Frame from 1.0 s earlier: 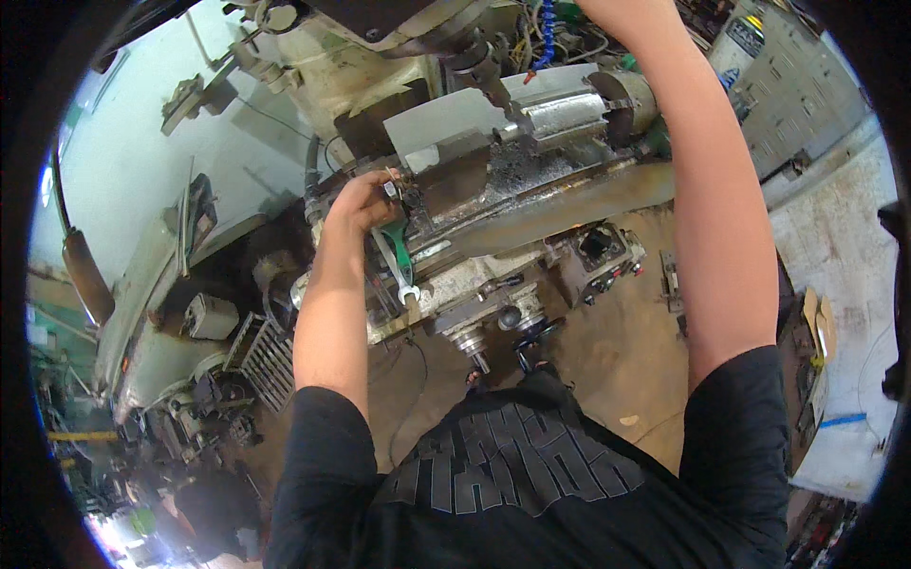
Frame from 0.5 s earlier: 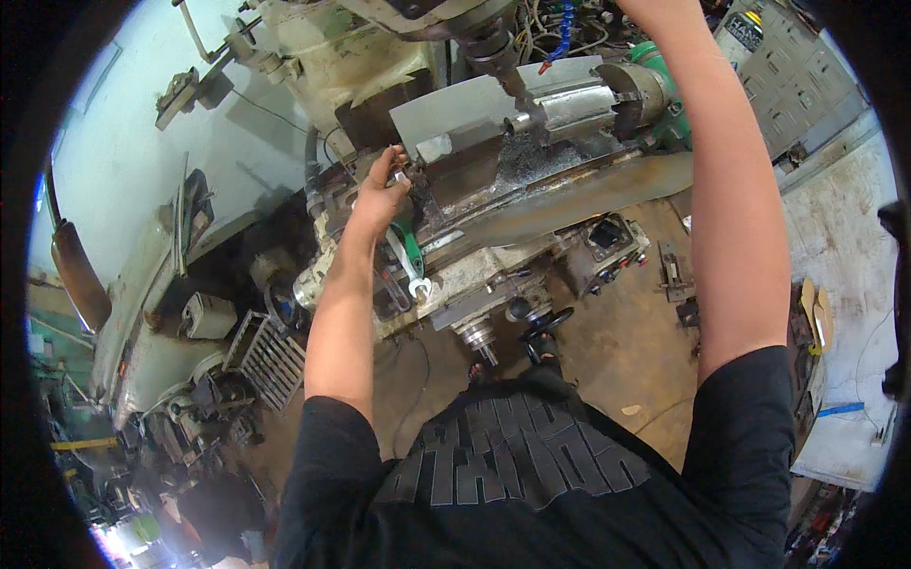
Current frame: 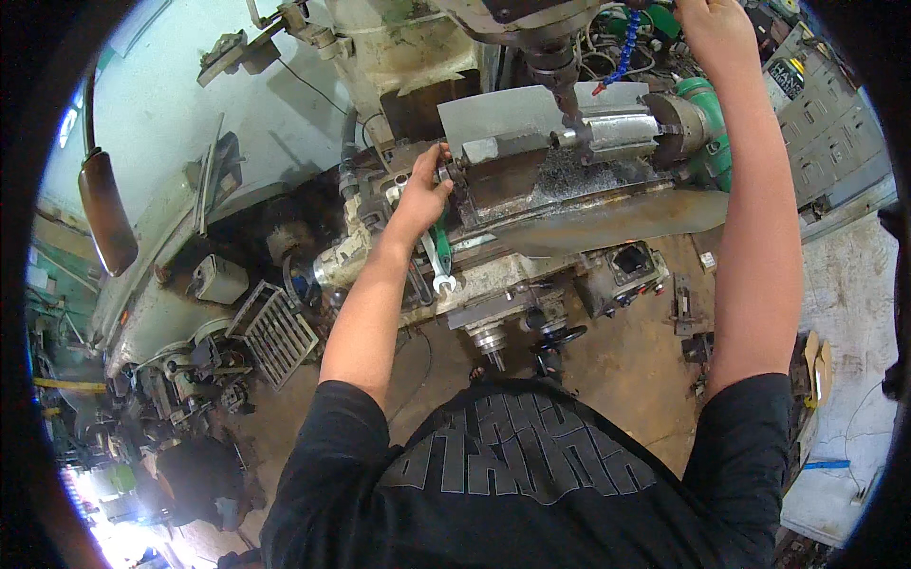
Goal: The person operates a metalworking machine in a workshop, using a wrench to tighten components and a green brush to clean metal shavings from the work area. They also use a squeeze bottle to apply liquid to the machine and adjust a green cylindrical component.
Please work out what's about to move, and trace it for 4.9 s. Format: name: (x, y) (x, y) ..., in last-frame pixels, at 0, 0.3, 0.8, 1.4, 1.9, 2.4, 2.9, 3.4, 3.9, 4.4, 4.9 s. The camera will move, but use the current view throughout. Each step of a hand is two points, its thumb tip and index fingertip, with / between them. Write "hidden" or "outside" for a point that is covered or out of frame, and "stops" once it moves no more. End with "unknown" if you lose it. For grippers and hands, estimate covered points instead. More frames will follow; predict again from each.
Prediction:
dark long-handled wrench: (419, 280) (419, 280) (419, 280) (395, 238) (394, 158) (430, 161) (421, 177) (443, 204) (460, 224) (458, 228) (460, 241)
left hand: (448, 184)/(444, 144) (444, 177)/(438, 143) (354, 194)/(353, 186) (345, 224)/(346, 219) (371, 183)/(355, 154) (412, 167)/(411, 159) (429, 171)/(435, 165) (427, 169)/(434, 153) (424, 157)/(431, 147) (426, 161)/(433, 148) (432, 160)/(424, 159)
right hand: outside/(679, 2) outside (447, 297)/(457, 275) (410, 292)/(418, 259) (427, 180)/(447, 182) (465, 154)/(493, 160) (446, 173)/(461, 174) (476, 286)/(482, 240) (471, 314)/(482, 270) stops

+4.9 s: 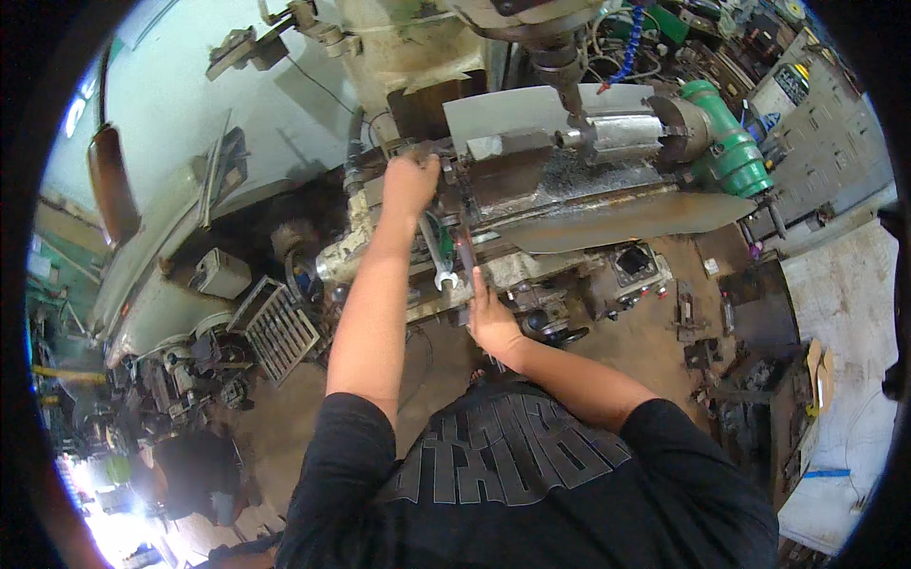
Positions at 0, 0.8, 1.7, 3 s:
dark long-handled wrench: (463, 239) (395, 229) (394, 242) hidden
machine lever with brown wooden handle: (112, 185) (112, 185) (215, 95) hidden
left hand: (437, 157)/(428, 156) (284, 178)/(287, 169) (196, 68)/(202, 85) (484, 518)/(477, 525)
right hand: (473, 307)/(482, 270) (411, 298)/(411, 254) (632, 304)/(620, 319) (626, 243)/(626, 237)

